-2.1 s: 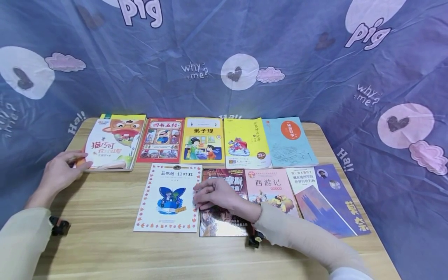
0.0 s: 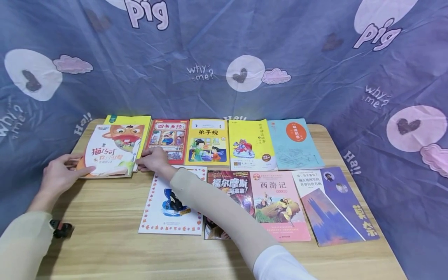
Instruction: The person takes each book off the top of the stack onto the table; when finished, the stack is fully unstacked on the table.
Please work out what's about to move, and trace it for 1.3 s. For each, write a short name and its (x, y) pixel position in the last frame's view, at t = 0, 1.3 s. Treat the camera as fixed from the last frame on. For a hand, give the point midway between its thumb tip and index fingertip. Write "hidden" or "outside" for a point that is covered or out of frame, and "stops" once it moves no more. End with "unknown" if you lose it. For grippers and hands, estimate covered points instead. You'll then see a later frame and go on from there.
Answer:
white book with orange cartoon cat cover: (112, 150) (92, 194)
left hand: (84, 161) (58, 210)

